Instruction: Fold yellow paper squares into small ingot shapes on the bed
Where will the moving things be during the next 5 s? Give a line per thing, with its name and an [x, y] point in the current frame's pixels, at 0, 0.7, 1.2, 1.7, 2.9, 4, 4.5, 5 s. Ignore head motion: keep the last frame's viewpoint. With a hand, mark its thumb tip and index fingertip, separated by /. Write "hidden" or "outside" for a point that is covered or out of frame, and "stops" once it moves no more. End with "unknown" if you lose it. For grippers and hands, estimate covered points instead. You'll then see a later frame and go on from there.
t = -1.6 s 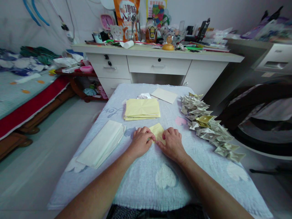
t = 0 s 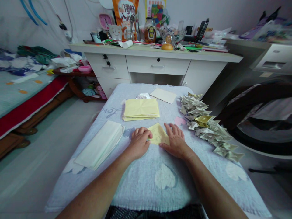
small folded yellow paper: [158, 134] [158, 135] [158, 135] [159, 132] [156, 147] [154, 149] stops
left hand: [149, 142]/[151, 138] [148, 142]/[153, 125] [152, 141]/[148, 118] [153, 132]/[152, 133] [152, 140]/[154, 137] stops
right hand: [161, 144]/[165, 125] [167, 144]/[168, 122] [162, 140]/[164, 122] [161, 137]/[157, 130] [163, 137]/[162, 136] [161, 144]/[157, 145] [158, 144]/[156, 146] [164, 146]/[160, 145]

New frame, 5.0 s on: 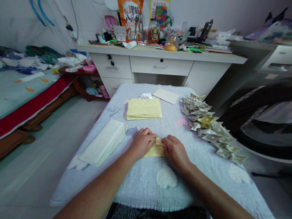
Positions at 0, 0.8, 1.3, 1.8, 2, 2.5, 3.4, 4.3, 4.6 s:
left hand: [153, 141]/[158, 137] [153, 141]/[158, 136] [155, 148]/[156, 138] [152, 140]/[157, 136] [152, 139]/[157, 136] [151, 140]/[157, 139] [153, 142]/[156, 141] [152, 140]/[156, 141] [153, 142]/[154, 145]
right hand: [166, 146]/[162, 145] [164, 147]/[159, 148] [168, 141]/[167, 142] [168, 144]/[160, 135] stops

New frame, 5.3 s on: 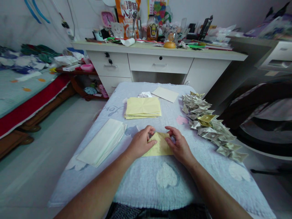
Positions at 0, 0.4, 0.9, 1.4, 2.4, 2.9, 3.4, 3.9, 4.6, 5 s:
small folded yellow paper: [159, 145] [160, 137] [163, 134] [164, 141] [161, 137] stops
left hand: [155, 141]/[156, 133] [157, 136]/[153, 127] [155, 133]/[155, 134] [151, 136]/[156, 137] [155, 141]/[153, 143] [154, 138]/[151, 142] [153, 137]/[150, 142] [153, 138]/[156, 131] [151, 141]/[156, 131] [150, 142]/[155, 131]
right hand: [167, 138]/[165, 128] [166, 137]/[170, 124] [167, 137]/[165, 134] [169, 141]/[167, 136] [166, 139]/[165, 139] [168, 136]/[169, 141] [167, 137]/[170, 141] [168, 136]/[170, 138] [155, 140]/[162, 132] [168, 139]/[170, 123]

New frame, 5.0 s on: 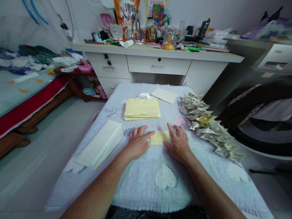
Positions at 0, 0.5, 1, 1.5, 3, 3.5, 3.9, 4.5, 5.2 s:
left hand: [148, 143]/[154, 132] [148, 143]/[152, 128] [151, 143]/[155, 142] [149, 132]/[147, 121] [145, 141]/[150, 143] [149, 147]/[150, 146] [150, 144]/[150, 145] [150, 143]/[150, 144] [150, 143]/[150, 143]
right hand: [167, 140]/[168, 124] [174, 138]/[173, 126] [169, 141]/[165, 133] [173, 141]/[168, 138] [158, 148]/[158, 148] [160, 143]/[161, 146] [162, 142]/[162, 145] stops

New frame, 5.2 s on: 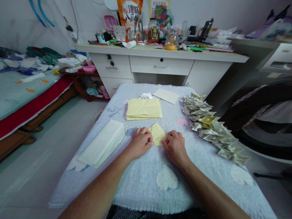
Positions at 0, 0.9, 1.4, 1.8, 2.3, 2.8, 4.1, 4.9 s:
left hand: [152, 143]/[152, 143] [152, 137]/[153, 142] [153, 144]/[153, 142] [152, 143]/[160, 139] [153, 143]/[160, 139] [152, 143]/[160, 139] [154, 137]/[151, 121] [148, 141]/[158, 127]
right hand: [163, 141]/[165, 144] [163, 141]/[165, 144] [163, 141]/[165, 144] [163, 141]/[165, 144] [157, 142]/[164, 134] [170, 144]/[169, 127] [167, 142]/[168, 135] [169, 136]/[171, 127]

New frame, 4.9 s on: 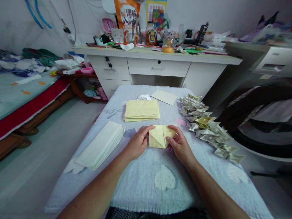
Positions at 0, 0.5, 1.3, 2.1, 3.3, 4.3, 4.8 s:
left hand: [146, 142]/[156, 128] [154, 150]/[159, 152] [157, 149]/[154, 150] [155, 143]/[154, 145] [156, 144]/[154, 146] [156, 145]/[156, 142] [155, 148]/[158, 143]
right hand: [167, 137]/[168, 128] [165, 141]/[167, 127] [166, 149]/[164, 150] [164, 150]/[162, 146] [163, 149]/[160, 144] [160, 149]/[160, 144] [159, 149]/[160, 144]

